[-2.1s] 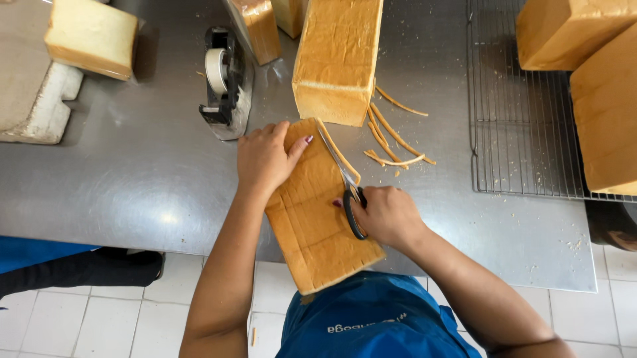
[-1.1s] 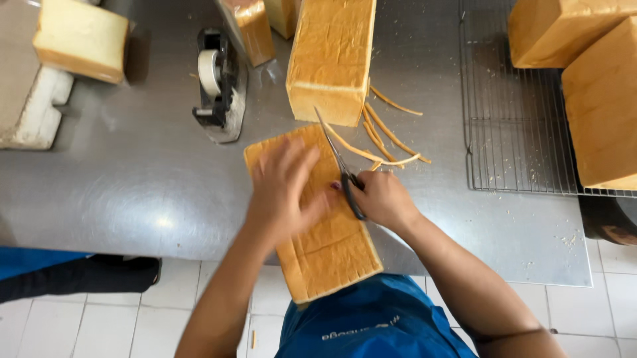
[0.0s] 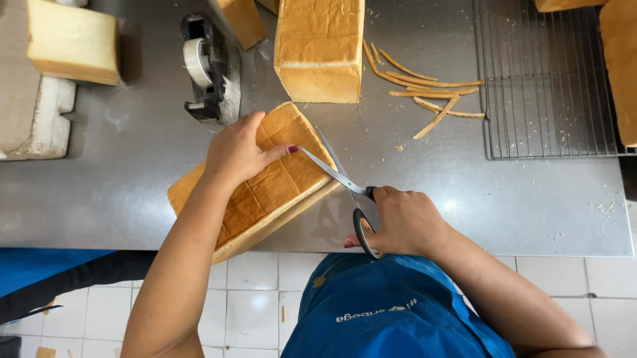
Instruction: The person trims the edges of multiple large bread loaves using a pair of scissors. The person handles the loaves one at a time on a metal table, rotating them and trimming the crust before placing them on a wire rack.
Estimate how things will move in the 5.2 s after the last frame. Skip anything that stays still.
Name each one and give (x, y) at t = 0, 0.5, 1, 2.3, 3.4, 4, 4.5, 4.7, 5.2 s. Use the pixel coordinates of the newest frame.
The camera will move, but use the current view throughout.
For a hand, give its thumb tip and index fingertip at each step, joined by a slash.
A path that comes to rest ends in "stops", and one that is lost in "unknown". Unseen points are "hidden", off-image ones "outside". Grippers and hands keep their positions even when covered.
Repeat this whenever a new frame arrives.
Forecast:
black-handled scissors: (356, 193) (358, 206) (352, 193) (352, 192) (387, 163) (394, 191) (385, 196) stops
golden rectangular bread loaf: (254, 184) (254, 184) (255, 184) (267, 193) (282, 173) (289, 159) (289, 160) (293, 162) (300, 166)
left hand: (297, 158)/(265, 124) (297, 156)/(269, 123) (300, 160)/(272, 125) (319, 178)/(297, 139) (224, 178)/(203, 155) (248, 111)/(238, 103) (250, 113)/(241, 105) (252, 113)/(243, 104) (261, 116)/(252, 105)
right hand: (344, 246)/(384, 213) (352, 232)/(379, 235) (355, 217)/(377, 222) (350, 207)/(372, 222) (382, 205)/(385, 182) (390, 230)/(418, 206) (392, 222)/(411, 219) (391, 223)/(413, 220) (388, 216)/(407, 214)

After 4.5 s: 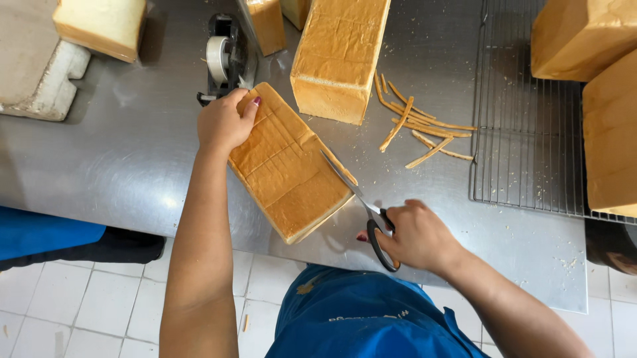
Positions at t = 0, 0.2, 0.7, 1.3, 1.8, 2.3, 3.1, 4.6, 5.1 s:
black-handled scissors: (371, 214) (370, 213) (369, 212) (360, 207) (350, 197) (342, 187) (330, 165) (397, 174) (397, 174)
golden rectangular bread loaf: (286, 164) (290, 167) (295, 172) (297, 179) (295, 183) (295, 187) (301, 192) (297, 198) (264, 190)
golden rectangular bread loaf: (340, 54) (340, 54) (340, 54) (340, 54) (340, 54) (340, 54) (340, 54) (340, 54) (336, 36)
left hand: (258, 113)/(250, 104) (259, 113)/(252, 103) (267, 118)/(260, 105) (275, 124)/(268, 111) (275, 125)/(269, 111) (280, 125)/(274, 113) (285, 126)/(280, 115) (255, 257)/(253, 206) (288, 267)/(227, 216)
right hand: (374, 239)/(392, 240) (373, 240)/(393, 241) (371, 233)/(389, 235) (359, 228)/(384, 238) (347, 219)/(373, 228) (343, 206)/(365, 214) (331, 180)/(351, 193) (360, 202)/(361, 177) (316, 108)/(323, 63)

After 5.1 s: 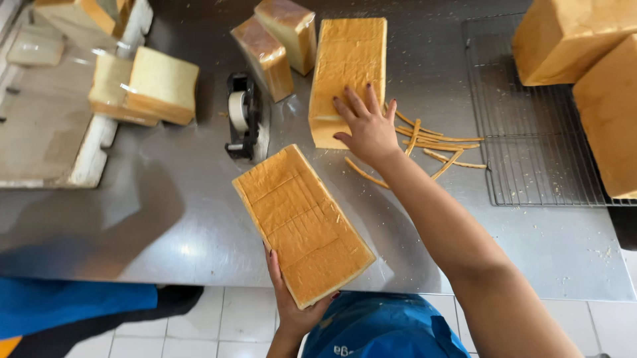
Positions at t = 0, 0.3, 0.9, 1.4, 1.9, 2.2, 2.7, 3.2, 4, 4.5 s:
black-handled scissors: (417, 192) (417, 192) (417, 192) hidden hidden hidden hidden (410, 190) (469, 165) (440, 248)
golden rectangular bread loaf: (304, 225) (308, 176) (313, 113) stops
golden rectangular bread loaf: (348, 80) (370, 81) (382, 94) stops
golden rectangular bread loaf: (611, 117) (611, 117) (611, 117) (607, 144) (584, 158) (575, 155) (377, 173) (291, 236) (343, 171) (325, 220)
left hand: (337, 297)/(272, 254) (323, 250)/(270, 197) (322, 172)/(270, 130) outside outside outside (304, 219)/(314, 167) (248, 273)/(220, 239) (294, 171)/(292, 148) (336, 223)/(320, 180)
right hand: (336, 142)/(338, 103) (393, 126)/(385, 102) (578, 134)/(619, 103) outside outside outside outside/(552, 177) (404, 213)/(408, 201) (482, 189)/(499, 188) (446, 283)/(450, 256)

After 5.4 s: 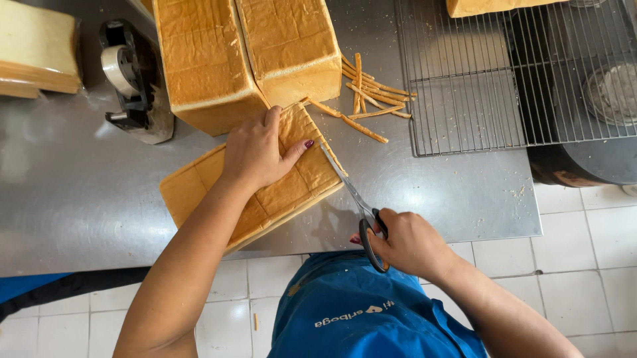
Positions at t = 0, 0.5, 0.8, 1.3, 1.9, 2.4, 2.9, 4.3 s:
black-handled scissors: (364, 212) (360, 204) (358, 194) (353, 175) (347, 136) (355, 219) (359, 231) (329, 209)
golden rectangular bread loaf: (254, 181) (260, 186) (263, 186) (261, 188) (263, 194) (249, 189) (252, 189) (270, 208)
left hand: (307, 151)/(279, 118) (318, 161)/(292, 123) (322, 162)/(297, 126) (328, 171)/(305, 131) (222, 229)/(186, 216) (210, 148)/(181, 137) (209, 143)/(187, 136) (239, 157)/(215, 143)
right hand: (367, 235)/(380, 239) (361, 226)/(379, 232) (357, 218)/(376, 225) (352, 198)/(374, 216) (342, 155)/(342, 137) (362, 272)/(377, 235) (364, 253)/(389, 251) (333, 237)/(353, 234)

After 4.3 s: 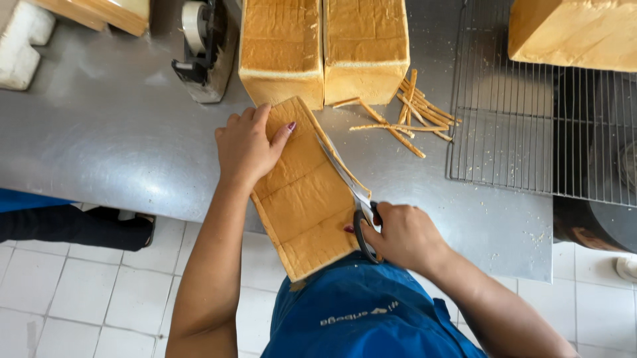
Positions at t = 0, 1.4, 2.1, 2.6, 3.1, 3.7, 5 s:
black-handled scissors: (362, 205) (356, 169) (375, 174) (406, 196) (373, 207) (370, 208) (363, 195)
golden rectangular bread loaf: (304, 191) (319, 194) (319, 189) (273, 179) (271, 171) (271, 176) (279, 183)
left hand: (291, 135)/(269, 116) (316, 139)/(299, 117) (362, 289)/(376, 221) (198, 198)/(220, 182) (314, 155)/(286, 119) (320, 155)/(291, 121) (334, 172)/(309, 134)
right hand: (361, 232)/(378, 235) (356, 190)/(375, 207) (364, 179)/(384, 202) (397, 214)/(401, 220) (356, 249)/(390, 235) (369, 234)/(383, 239) (362, 212)/(377, 223)

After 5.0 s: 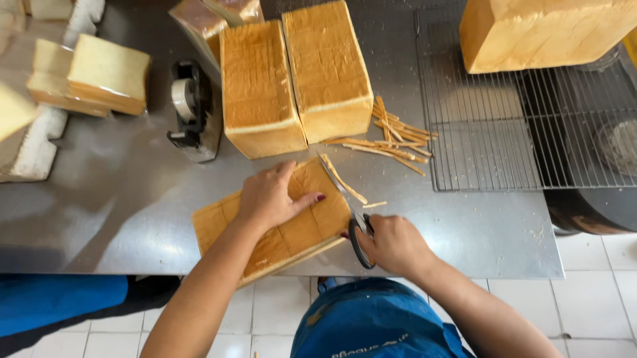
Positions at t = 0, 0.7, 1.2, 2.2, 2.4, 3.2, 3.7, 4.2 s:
black-handled scissors: (355, 219) (352, 203) (356, 142) (359, 244) (367, 249) (360, 252) (349, 242) (356, 238)
golden rectangular bread loaf: (274, 221) (278, 218) (285, 222) (265, 212) (269, 213) (270, 213) (272, 214) (292, 220)
left hand: (323, 202)/(296, 171) (324, 201)/(302, 166) (264, 268)/(220, 264) (249, 168)/(219, 159) (249, 165)/(224, 164) (252, 167)/(227, 163) (257, 169)/(231, 160) (280, 171)/(253, 159)
right hand: (356, 235)/(374, 243) (352, 216)/(367, 233) (348, 173)/(348, 161) (359, 286)/(380, 260) (366, 281)/(383, 253) (354, 276)/(388, 274) (354, 262)/(368, 259) (356, 260)/(380, 261)

